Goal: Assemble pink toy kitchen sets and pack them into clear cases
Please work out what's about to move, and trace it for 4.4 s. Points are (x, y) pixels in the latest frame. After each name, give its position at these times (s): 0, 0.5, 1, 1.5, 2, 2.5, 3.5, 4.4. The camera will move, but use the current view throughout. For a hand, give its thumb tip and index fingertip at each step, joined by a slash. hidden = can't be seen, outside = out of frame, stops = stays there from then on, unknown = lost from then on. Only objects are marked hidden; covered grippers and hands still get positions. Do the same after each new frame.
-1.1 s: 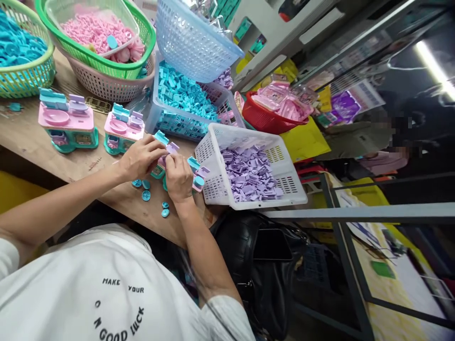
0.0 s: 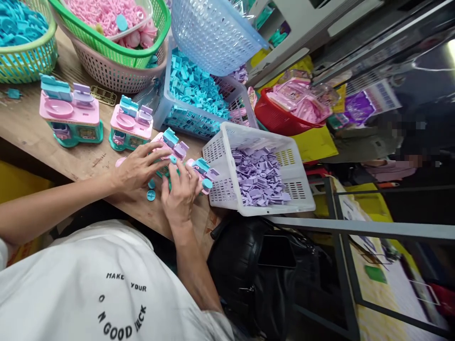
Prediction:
teal plastic disc: (151, 195) (151, 188) (164, 172) (175, 157) (172, 159) stops
left hand: (156, 171)/(170, 164) (148, 193)/(160, 182) (175, 149)/(176, 152) (171, 153)/(178, 156) (168, 153)/(177, 157) (163, 161)/(171, 159) (145, 167)/(144, 166) (141, 175)/(145, 174)
right hand: (162, 179)/(163, 167) (156, 186)/(150, 185) (180, 158)/(177, 152) (179, 158)/(178, 156) (176, 161)/(175, 158) (173, 164)/(171, 158) (146, 169)/(142, 163) (142, 125)/(141, 132)

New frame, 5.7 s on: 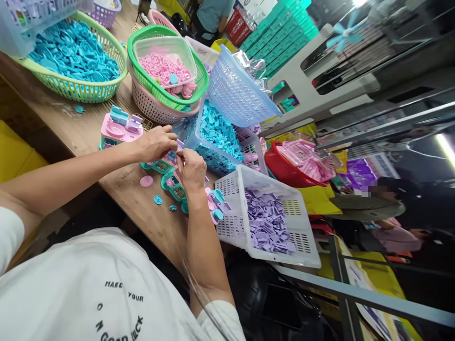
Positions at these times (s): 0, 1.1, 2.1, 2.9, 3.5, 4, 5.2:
teal plastic disc: (158, 200) (159, 199) (153, 198) (153, 198) (147, 178) (136, 135) hidden
small teal plastic connector: (173, 207) (168, 202) (130, 138) (132, 137) (132, 137) hidden hidden
left hand: (170, 150)/(172, 153) (161, 200)/(159, 199) (104, 122)/(108, 127) (137, 177)/(140, 178) (151, 174)/(150, 172) (131, 124)/(134, 123) (133, 127)/(134, 122)
right hand: (176, 154)/(176, 156) (170, 204)/(167, 202) (132, 139)/(129, 139) (139, 163)/(136, 158) (150, 177)/(146, 172) (138, 140)/(134, 138) (128, 138)/(133, 141)

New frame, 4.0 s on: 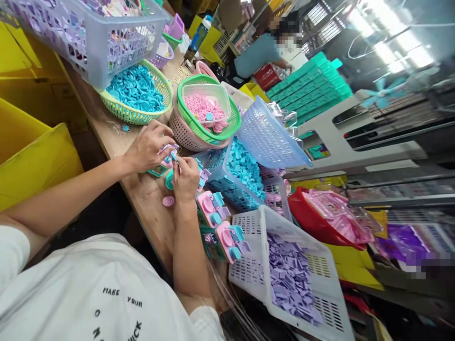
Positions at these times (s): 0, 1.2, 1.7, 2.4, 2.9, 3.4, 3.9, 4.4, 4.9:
light blue oval basket: (270, 137) (270, 137) (270, 137) (270, 137) (270, 137) (290, 123) (288, 152) (297, 153) (297, 153)
left hand: (174, 149)/(175, 147) (172, 150)/(173, 145) (170, 150)/(172, 144) (173, 151)/(193, 136) (237, 169)/(258, 168) (276, 132)/(293, 123) (304, 145)/(294, 141) (277, 139)/(282, 117) (281, 135)/(287, 115)
right hand: (175, 162)/(170, 159) (166, 158)/(167, 161) (167, 160)/(165, 156) (163, 194)/(163, 193) (231, 172)/(224, 168) (314, 126)/(307, 123) (343, 136)/(329, 142) (296, 132)/(309, 137) (302, 132)/(299, 137)

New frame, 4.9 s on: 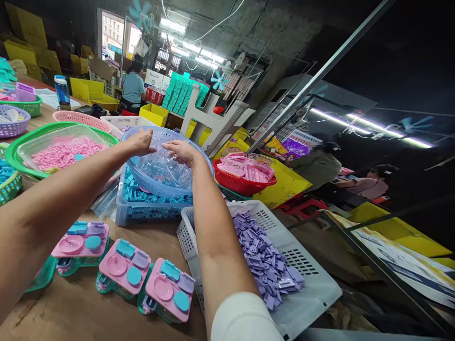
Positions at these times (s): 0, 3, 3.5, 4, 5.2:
pink and teal toy kitchen: (168, 292) (168, 292) (170, 299) outside outside
left hand: (156, 152)/(151, 135) outside (177, 300)/(179, 280) outside/(172, 306) outside/(177, 338)
right hand: (162, 145)/(164, 148) outside outside unknown

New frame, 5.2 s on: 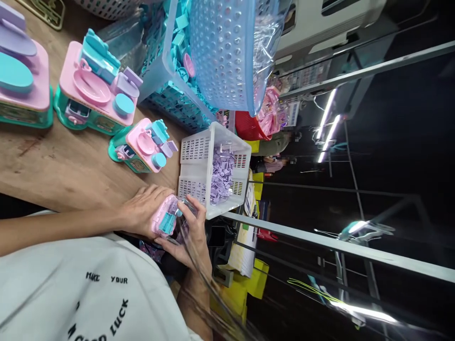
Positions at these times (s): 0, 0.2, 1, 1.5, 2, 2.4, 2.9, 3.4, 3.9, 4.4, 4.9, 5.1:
right hand: (155, 238)/(177, 203) (156, 237)/(178, 205) (159, 239)/(169, 203) (160, 240)/(169, 202) (158, 240)/(166, 199) (160, 239)/(170, 204) (164, 236)/(161, 197) (160, 238)/(172, 206) (160, 239)/(167, 201) (155, 238)/(180, 197) (159, 237)/(168, 204) (158, 237)/(164, 200)

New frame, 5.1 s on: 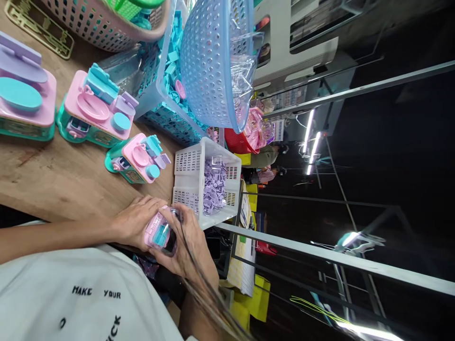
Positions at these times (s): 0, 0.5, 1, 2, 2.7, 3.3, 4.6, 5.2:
clear plastic case: (166, 234) (164, 233) (165, 233) (167, 232) (166, 234) (172, 235) (170, 232) (175, 237)
left hand: (152, 247)/(167, 211) (155, 254)/(166, 203) (152, 246)/(165, 212) (156, 245)/(171, 203) (155, 249)/(169, 208) (156, 247)/(168, 212) (157, 250)/(171, 204) (160, 220)/(166, 208)
right hand: (152, 248)/(158, 210) (152, 248)/(160, 206) (152, 249)/(158, 211) (155, 246)/(166, 204) (154, 249)/(168, 204) (156, 248)/(174, 217) (152, 253)/(166, 209) (162, 249)/(173, 219)

